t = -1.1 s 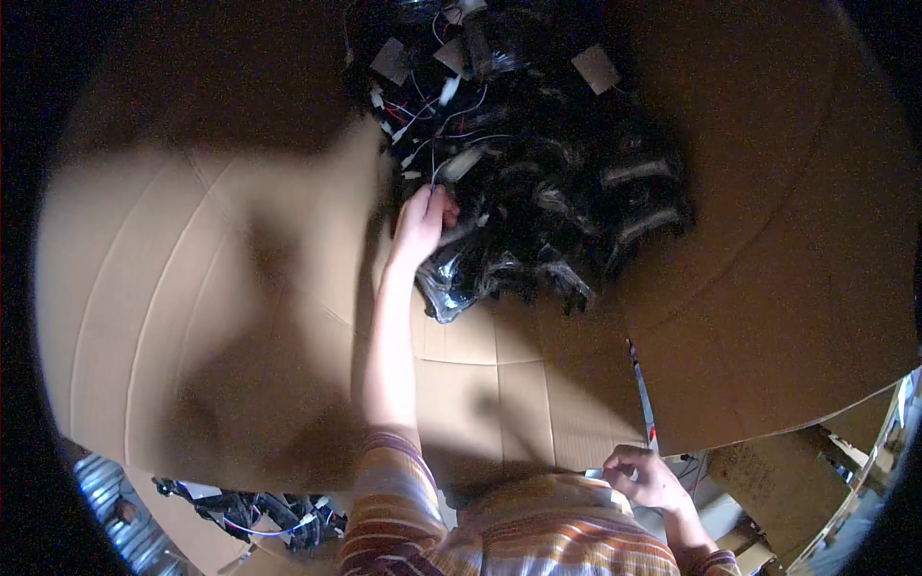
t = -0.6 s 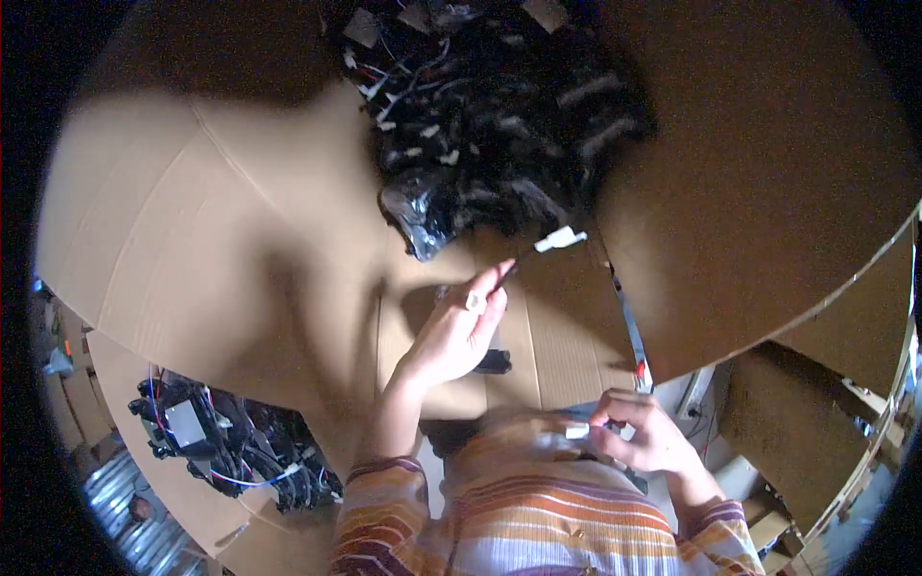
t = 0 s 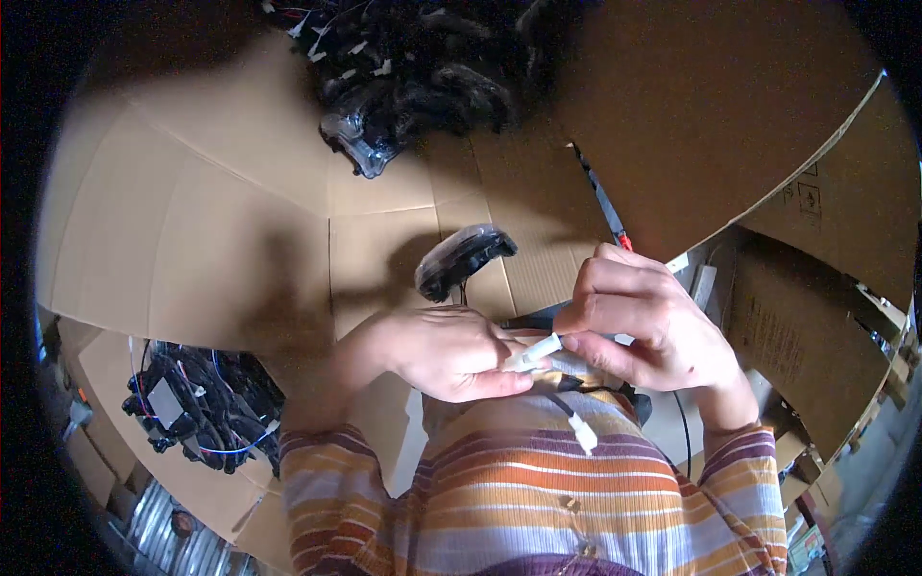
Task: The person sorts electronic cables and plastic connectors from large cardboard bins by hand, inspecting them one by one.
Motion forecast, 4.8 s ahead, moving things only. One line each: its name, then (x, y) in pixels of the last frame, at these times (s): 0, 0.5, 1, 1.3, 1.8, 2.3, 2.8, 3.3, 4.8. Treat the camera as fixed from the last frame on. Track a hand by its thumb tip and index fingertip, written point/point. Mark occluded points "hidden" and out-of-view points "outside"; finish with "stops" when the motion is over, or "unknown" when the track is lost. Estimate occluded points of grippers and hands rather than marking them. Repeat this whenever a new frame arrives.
black lamp assembly with wires and white connectors: (464, 261) (476, 279) (465, 255) (468, 250) (474, 248) (464, 253) (126, 483) (119, 507) (119, 507)
white test plug on a lead: (540, 348) (538, 378) (628, 338) (602, 356) (593, 366) (611, 341) (596, 332) (567, 307) hidden
large cardboard box partly filled with black lamps: (425, 137) (425, 137) (425, 137) (425, 137) (425, 137) (425, 137) (425, 137) (425, 137) (414, 10)
left hand: (522, 387)/(527, 374) (522, 416)/(531, 415) (481, 335)/(501, 332) (475, 330)/(491, 328) (489, 341)/(492, 346) (461, 366)/(465, 368) (144, 529)/(130, 526) (341, 321)/(337, 298) (196, 202)/(200, 206)
right hand: (579, 347)/(578, 334) (581, 376)/(586, 365) (651, 339)/(650, 333) (630, 363)/(625, 349) (624, 364)/(625, 354) (635, 342)/(640, 337) (617, 334)/(624, 330) (587, 308)/(588, 306) (712, 53)/(708, 43)

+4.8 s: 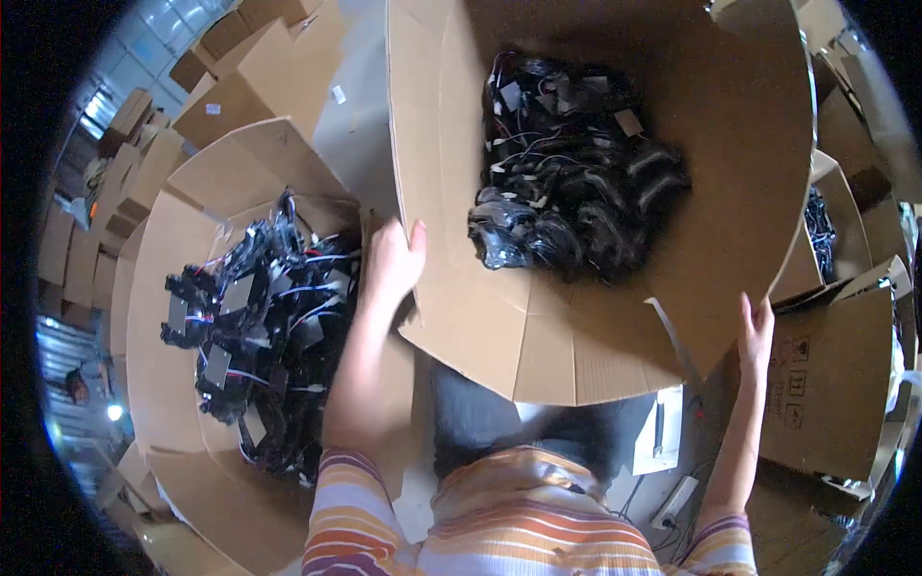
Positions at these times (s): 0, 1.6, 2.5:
large cardboard box partly filled with black lamps: (591, 202) (594, 111) (594, 111)
cardboard box heaped with wired lamps: (267, 353) (288, 349) (274, 329)
left hand: (420, 223)/(411, 225) (434, 372)/(422, 369) (361, 384)/(375, 379)
right hand: (745, 298)/(748, 289) (636, 314)/(619, 329) (332, 424)/(323, 369)

